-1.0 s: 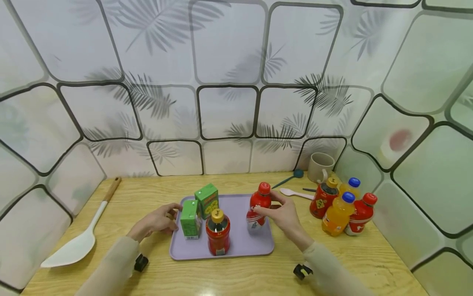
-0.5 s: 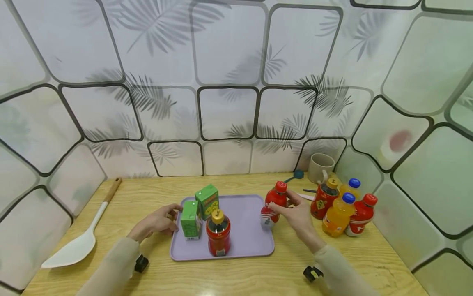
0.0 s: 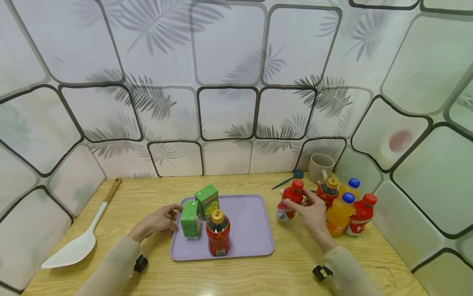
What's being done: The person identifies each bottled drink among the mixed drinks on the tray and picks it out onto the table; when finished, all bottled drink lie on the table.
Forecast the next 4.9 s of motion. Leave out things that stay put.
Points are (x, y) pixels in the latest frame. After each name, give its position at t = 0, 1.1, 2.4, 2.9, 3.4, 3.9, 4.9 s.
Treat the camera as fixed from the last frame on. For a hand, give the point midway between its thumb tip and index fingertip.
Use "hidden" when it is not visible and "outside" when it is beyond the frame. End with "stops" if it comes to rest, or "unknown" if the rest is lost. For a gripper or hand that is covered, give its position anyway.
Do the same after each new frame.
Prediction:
red bottle with red cap: (290, 201) (301, 198) (306, 196) stops
right hand: (291, 191) (301, 189) (309, 186) (312, 185) (298, 191) (267, 202) (222, 221)

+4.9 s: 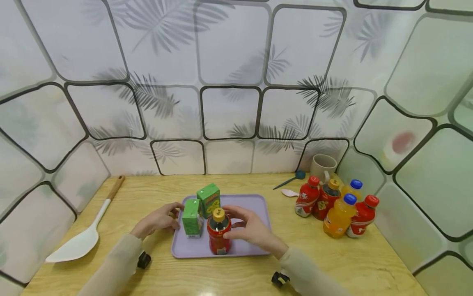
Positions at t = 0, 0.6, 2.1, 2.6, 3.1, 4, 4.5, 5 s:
red-labeled tea bottle with yellow cap: (220, 232) (221, 232) (265, 217) (282, 216) (296, 214) (313, 215) (315, 215) (318, 214)
right hand: (223, 219) (219, 223) (265, 205) (285, 203) (299, 202) (315, 203) (319, 204) (322, 202)

